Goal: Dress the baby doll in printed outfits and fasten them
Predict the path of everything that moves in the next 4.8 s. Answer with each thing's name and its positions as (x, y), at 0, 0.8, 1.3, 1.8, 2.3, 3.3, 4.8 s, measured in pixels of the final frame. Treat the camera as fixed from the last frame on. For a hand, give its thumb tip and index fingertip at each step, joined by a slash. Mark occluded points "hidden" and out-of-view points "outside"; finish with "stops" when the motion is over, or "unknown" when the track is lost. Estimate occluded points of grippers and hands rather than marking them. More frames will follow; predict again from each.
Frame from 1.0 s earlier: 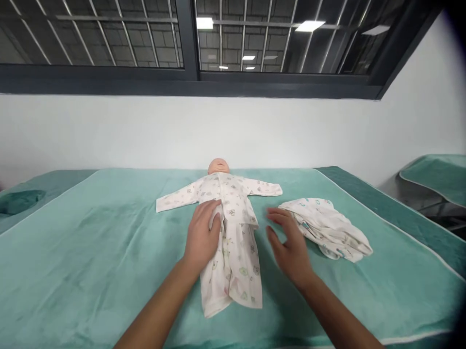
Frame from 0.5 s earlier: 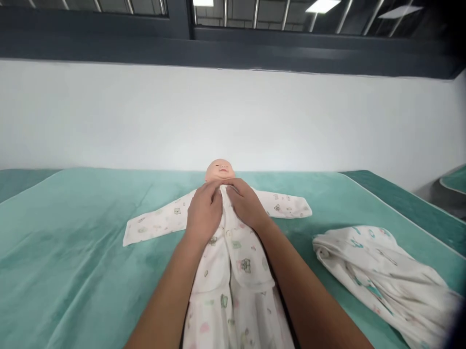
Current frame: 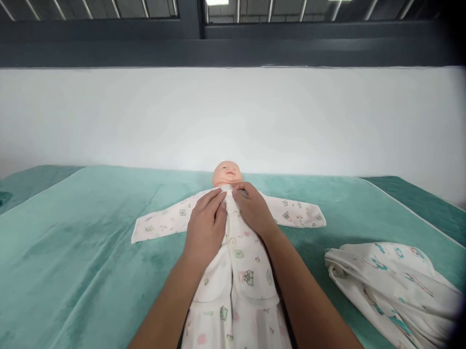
left hand: (223, 202)/(229, 192) (225, 207)/(235, 196) (225, 208)/(235, 196) (224, 209)/(233, 193) (225, 210)/(234, 197) (227, 219)/(232, 217) (228, 212)/(230, 213)
right hand: (237, 192)/(233, 193) (238, 192)/(230, 190) (241, 192)/(234, 192) (243, 192)/(238, 190) (238, 191)/(234, 190) (230, 197)/(231, 207) (229, 199)/(228, 205)

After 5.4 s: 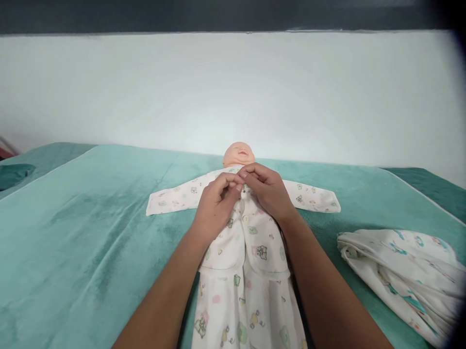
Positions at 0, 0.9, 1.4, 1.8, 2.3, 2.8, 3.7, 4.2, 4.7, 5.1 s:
baby doll: (242, 219) (242, 219) (242, 219) (242, 219) (242, 219) (242, 219) (242, 219) (242, 219) (234, 212) (238, 215)
white printed baby shirt: (244, 218) (243, 218) (245, 222) (244, 222) (246, 222) (244, 211) (239, 211) (197, 226) (191, 229) (195, 227)
left hand: (240, 186)/(243, 185) (244, 184)/(244, 190) (254, 218)/(249, 220) (246, 221)/(247, 222) (255, 220)/(245, 220) (223, 196)/(209, 198) (212, 180)/(221, 174) (190, 182)/(199, 177) (190, 183)/(192, 176) (185, 183)/(191, 175)
right hand: (243, 174)/(240, 181) (247, 173)/(243, 179) (258, 211)/(252, 213) (253, 217)/(251, 217) (253, 210)/(253, 221) (276, 205)/(280, 199) (270, 187)/(259, 179) (287, 185)/(279, 180) (200, 191)/(200, 188) (196, 192)/(201, 188)

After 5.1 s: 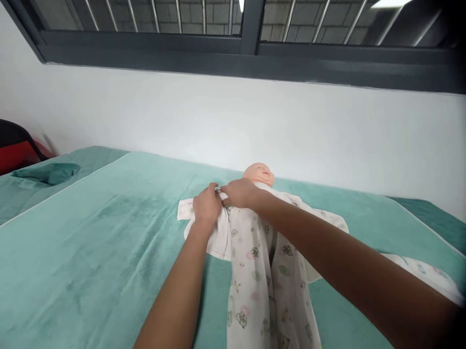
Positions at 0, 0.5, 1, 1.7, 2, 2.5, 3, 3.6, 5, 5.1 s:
baby doll: (261, 225) (276, 223) (266, 222) (268, 218) (280, 221) (267, 217) (264, 216) (251, 210) (256, 212) (256, 212)
white printed baby shirt: (218, 233) (227, 229) (222, 232) (221, 234) (215, 224) (211, 223) (314, 234) (304, 232) stops
white printed baby pants: (268, 286) (268, 286) (268, 286) (268, 286) (268, 286) (268, 286) (268, 286) (268, 286) (275, 265) (276, 266)
left hand: (213, 193)/(217, 186) (209, 199)/(211, 183) (210, 202)/(220, 195) (222, 201)/(232, 184) (296, 208)/(299, 209) (293, 216)/(295, 214) (290, 206)/(294, 207) (275, 194)/(279, 192) (259, 195)/(251, 200) (264, 196)/(253, 205)
right hand: (222, 202)/(225, 198) (242, 188)/(248, 188) (249, 186)/(245, 187) (313, 207)/(303, 195) (309, 202)/(301, 197) (306, 200)/(303, 196) (312, 202)/(304, 198) (320, 208)/(316, 199) (273, 208)/(270, 197) (272, 209)/(271, 201)

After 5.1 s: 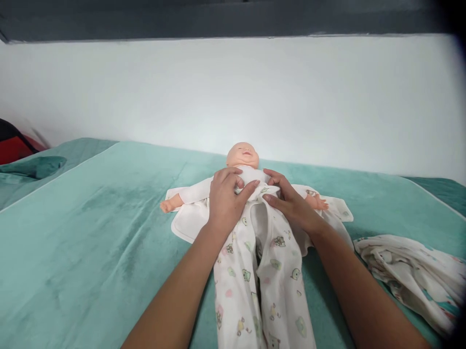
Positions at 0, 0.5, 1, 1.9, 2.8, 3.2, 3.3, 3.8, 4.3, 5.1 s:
white printed baby pants: (260, 264) (258, 267) (257, 284) (263, 338) (264, 337) (264, 345) (263, 344) outside outside outside
left hand: (254, 181)/(243, 192) (253, 179)/(237, 196) (245, 214)/(226, 211) (236, 248)/(223, 236) (219, 242)/(222, 240) (217, 249)/(216, 255) (221, 248)/(218, 249) (224, 286)/(215, 291) outside/(231, 296) outside
right hand: (265, 196)/(265, 187) (267, 193)/(275, 200) (275, 195)/(283, 206) (284, 264)/(285, 251) (286, 270)/(287, 259) (295, 291)/(298, 291) (292, 287)/(291, 285) (294, 314)/(298, 323) outside/(296, 337) outside

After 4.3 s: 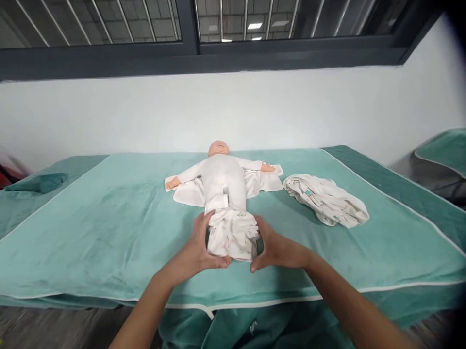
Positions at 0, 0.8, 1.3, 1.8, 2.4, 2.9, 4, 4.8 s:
baby doll: (223, 177) (223, 177) (223, 177) (223, 177) (223, 177) (223, 177) (222, 175) (141, 181)
white printed baby pants: (232, 232) (236, 235) (241, 259) (225, 240) (184, 211) (191, 232) (164, 215) (164, 215)
left hand: (226, 258)/(212, 210) (230, 255)/(225, 229) (224, 246)/(229, 224) (194, 232)/(203, 212) (148, 143)/(141, 159) (206, 221)/(201, 215) (214, 182)/(220, 181) (123, 187)/(138, 197)
right hand: (250, 270)/(243, 217) (241, 249)/(240, 234) (249, 241)/(240, 239) unknown

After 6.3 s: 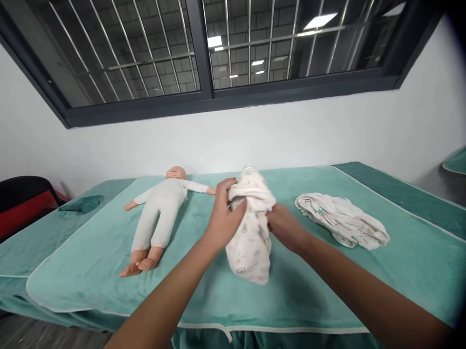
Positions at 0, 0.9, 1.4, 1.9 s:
right hand: (253, 215)/(243, 198) (259, 219)/(255, 220) (260, 220)/(256, 223) (288, 216)/(284, 209)

